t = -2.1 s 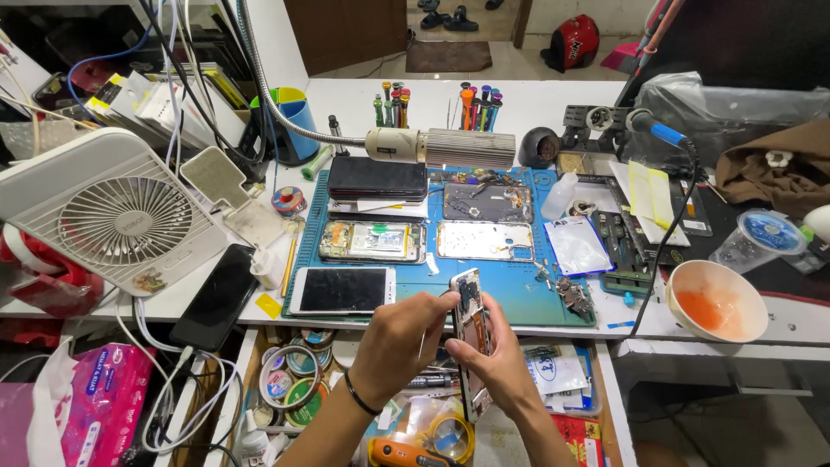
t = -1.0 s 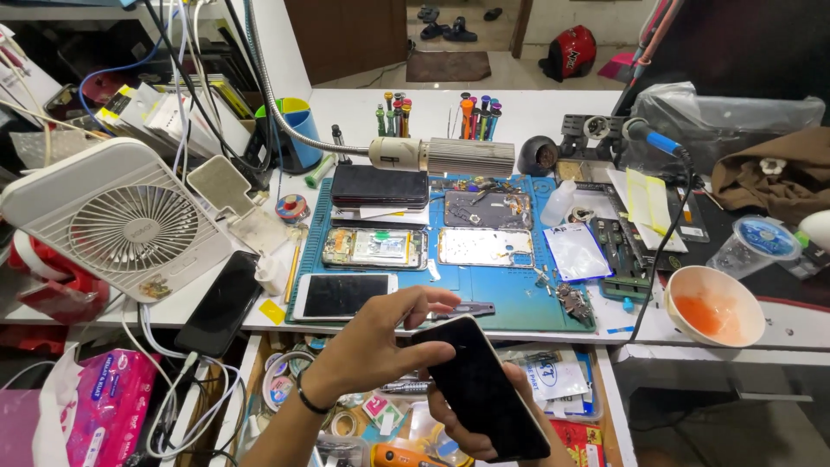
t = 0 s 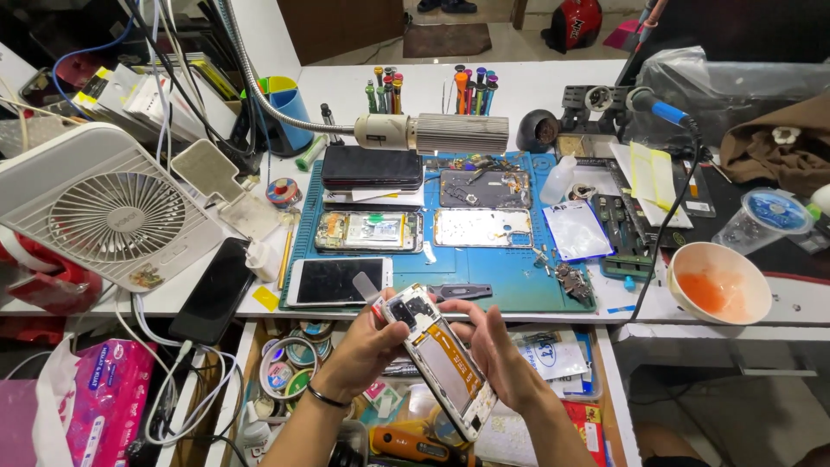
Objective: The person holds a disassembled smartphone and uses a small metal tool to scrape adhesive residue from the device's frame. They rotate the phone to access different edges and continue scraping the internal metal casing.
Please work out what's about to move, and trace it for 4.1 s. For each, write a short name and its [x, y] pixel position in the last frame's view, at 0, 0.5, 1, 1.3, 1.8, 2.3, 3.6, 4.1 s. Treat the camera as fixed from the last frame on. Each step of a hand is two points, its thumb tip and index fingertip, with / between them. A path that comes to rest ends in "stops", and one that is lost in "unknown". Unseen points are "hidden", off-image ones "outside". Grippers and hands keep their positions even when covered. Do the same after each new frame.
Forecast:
white smartphone with exposed orange ribbon cable: [441, 361] [450, 327] [483, 365] [485, 393] [488, 370] [492, 356] [445, 334] [449, 333]
flat metal pry tool with red and white label: [375, 304] [362, 304] [346, 304] [335, 319] [346, 312] [318, 320] [382, 350] [384, 353]
left hand: [406, 327]/[409, 307] [485, 343]/[435, 319] [339, 290]/[368, 305] [359, 320]/[365, 290] [369, 312]/[398, 292] [343, 307]/[360, 316] [421, 366]/[392, 367] [424, 367]/[394, 366]
right hand: [492, 312]/[437, 312] [455, 369]/[436, 293] [537, 347]/[437, 323] [538, 371]/[435, 366] [538, 350]/[438, 342] [541, 340]/[447, 330] [544, 300]/[465, 283] [550, 298]/[471, 282]

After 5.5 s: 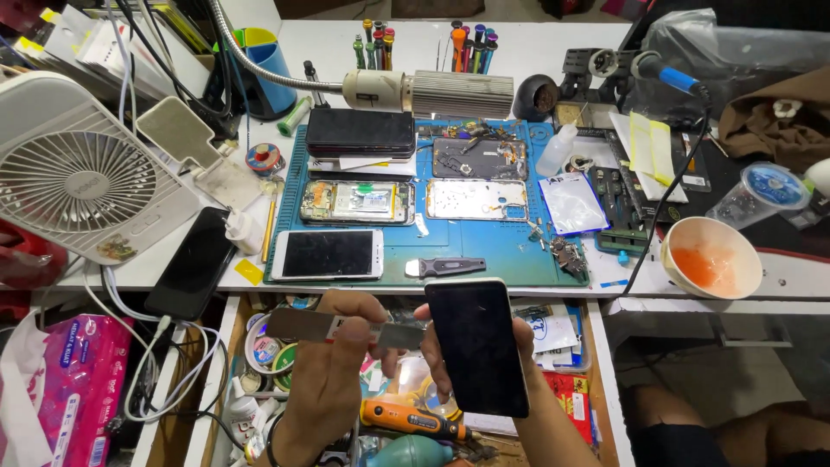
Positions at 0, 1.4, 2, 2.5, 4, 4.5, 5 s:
white smartphone with exposed orange ribbon cable: [477, 346] [437, 315] [444, 320] [452, 325] [432, 345] [422, 288] [496, 295]
flat metal pry tool with red and white label: [345, 330] [379, 333] [398, 327] [415, 323] [358, 291] [301, 306] [420, 354]
left hand: [358, 316]/[382, 319] [421, 341]/[389, 346] [429, 350]/[411, 360] [454, 356]/[423, 351] [415, 331]/[372, 309] [397, 319]/[326, 309] [486, 350]/[438, 342]
right hand: [519, 324]/[418, 316] [484, 289]/[450, 256] [426, 347]/[443, 255] [443, 337]/[414, 282] [433, 371]/[417, 270] [579, 285]/[479, 234] [522, 325]/[469, 254]

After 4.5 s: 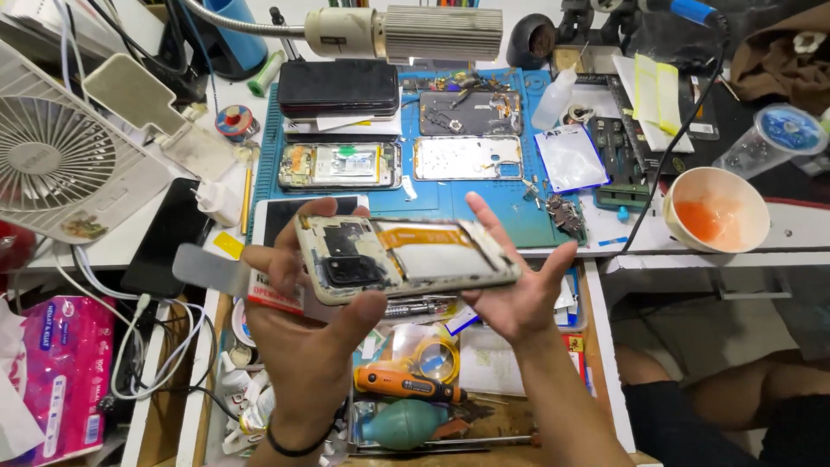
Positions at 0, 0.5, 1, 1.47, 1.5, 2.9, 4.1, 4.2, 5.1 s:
white smartphone with exposed orange ribbon cable: [407, 257] [488, 261] [520, 242] [518, 242] [518, 242] [524, 243] [472, 204] stops
flat metal pry tool with red and white label: [266, 284] [409, 326] [343, 316] [449, 333] [451, 334] [464, 310] [396, 273] [399, 274] [401, 281]
left hand: [376, 293]/[298, 285] [479, 319]/[428, 313] [354, 303]/[376, 300] [476, 398]/[490, 326] [479, 411]/[499, 336] [494, 364]/[497, 316] [416, 258]/[426, 235] [424, 250]/[427, 234] [419, 247]/[421, 232]
right hand: [578, 246]/[471, 195] [517, 292]/[461, 218] [568, 255]/[497, 211] [574, 240]/[494, 220] [573, 240]/[494, 220] [562, 242]/[501, 227] [506, 195]/[446, 197] [510, 198]/[449, 199] [494, 196]/[450, 207]

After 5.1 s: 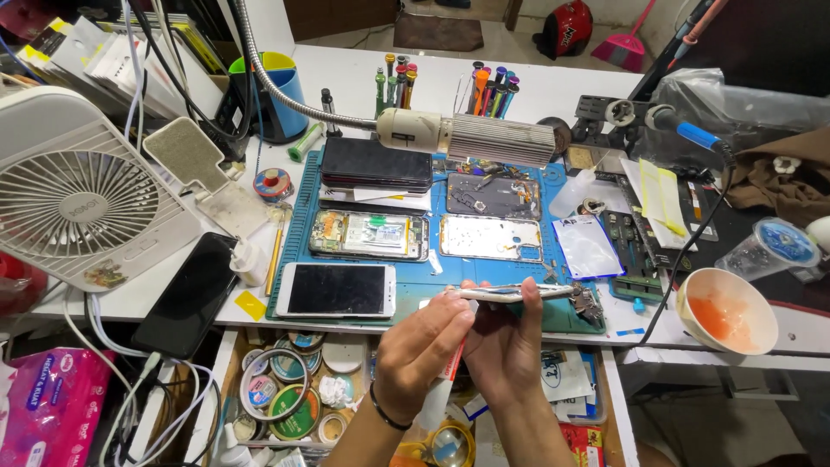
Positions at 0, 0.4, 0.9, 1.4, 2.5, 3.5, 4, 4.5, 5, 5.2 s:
white smartphone with exposed orange ribbon cable: [508, 293] [513, 299] [523, 295] [537, 300] [523, 294] [536, 307] [533, 318] [522, 301] stops
flat metal pry tool with red and white label: [449, 365] [457, 368] [429, 353] [442, 367] [418, 351] [439, 370] [450, 379] [402, 358] [449, 399] [454, 410]
left hand: [466, 331]/[472, 317] [474, 334]/[477, 320] [458, 324]/[464, 312] [467, 336]/[481, 321] [461, 325]/[468, 316] [468, 325]/[467, 318] [484, 329]/[472, 320] [448, 321]/[451, 308] [468, 367]/[477, 353] [466, 375]/[483, 362]
right hand: [532, 283]/[487, 289] [534, 288]/[488, 296] [524, 287]/[493, 290] [525, 288]/[492, 299] [508, 288]/[490, 300] [514, 292]/[490, 305] [517, 302]/[474, 308] [570, 294]/[495, 286] [571, 295]/[472, 278] [573, 296]/[475, 275]

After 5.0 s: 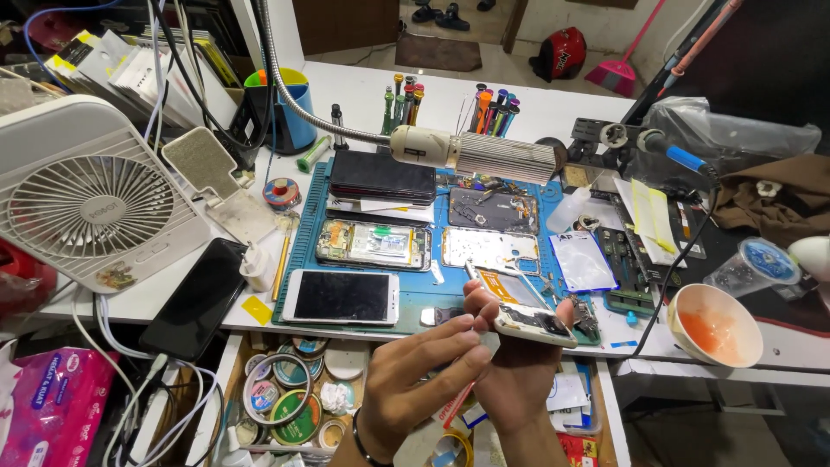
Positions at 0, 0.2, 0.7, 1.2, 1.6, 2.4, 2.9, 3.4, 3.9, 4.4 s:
white smartphone with exposed orange ribbon cable: [521, 306] [524, 305] [544, 308] [569, 313] [584, 331] [588, 340] [608, 355] [587, 358] stops
flat metal pry tool with red and white label: [459, 397] [464, 407] [467, 401] [461, 392] [460, 388] [489, 376] [487, 375] [486, 366] [485, 363] [466, 355]
left hand: [477, 367]/[485, 354] [475, 374]/[491, 362] [485, 371]/[498, 356] [481, 360]/[486, 345] [476, 354]/[483, 337] [486, 338]/[498, 323] [501, 342]/[487, 320] [492, 329]/[505, 357] [491, 330]/[487, 367] [477, 324]/[480, 357]
right hand: [570, 305]/[476, 287] [573, 305]/[480, 284] [553, 311]/[511, 298] [534, 319]/[540, 295] [521, 317]/[561, 303] [531, 309]/[569, 322] [543, 318]/[595, 323] [528, 323]/[573, 316] [526, 327]/[578, 315] [512, 333]/[574, 312]

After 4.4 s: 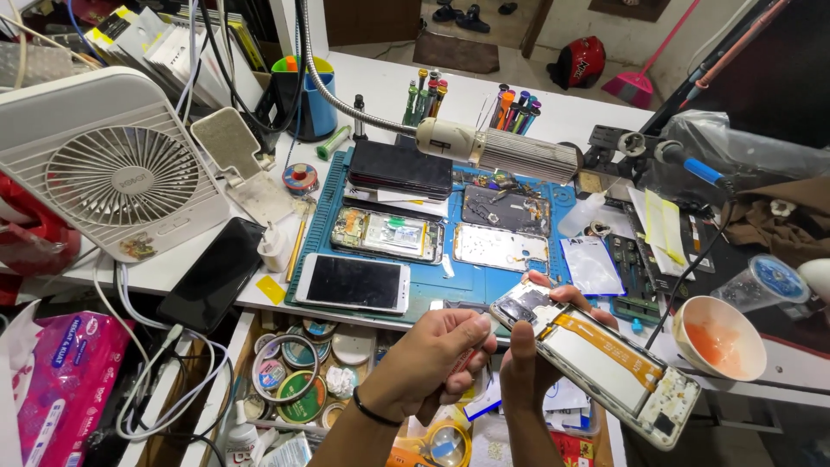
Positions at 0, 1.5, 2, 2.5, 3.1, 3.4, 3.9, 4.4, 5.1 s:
white smartphone with exposed orange ribbon cable: [594, 361] [596, 351] [587, 355] [576, 323] [585, 319] [592, 313] [597, 312] [589, 303] [562, 300]
flat metal pry tool with red and white label: [477, 348] [480, 375] [449, 343] [448, 325] [458, 321] [476, 315] [483, 334] [476, 345] [485, 346]
left hand: [489, 318]/[490, 350] [489, 357]/[483, 319] [469, 322]/[466, 333] [471, 301]/[459, 302] [480, 299]/[469, 299] [502, 294]/[488, 295] [453, 329]/[514, 318] [494, 332]/[511, 320] [521, 325]/[529, 314]
right hand: [525, 327]/[587, 311] [522, 315]/[585, 309] [515, 325]/[581, 309] [500, 306]/[574, 284] [505, 311]/[578, 281] [519, 308]/[587, 281] [528, 305]/[575, 290] [543, 296]/[561, 289] [570, 302]/[536, 293]

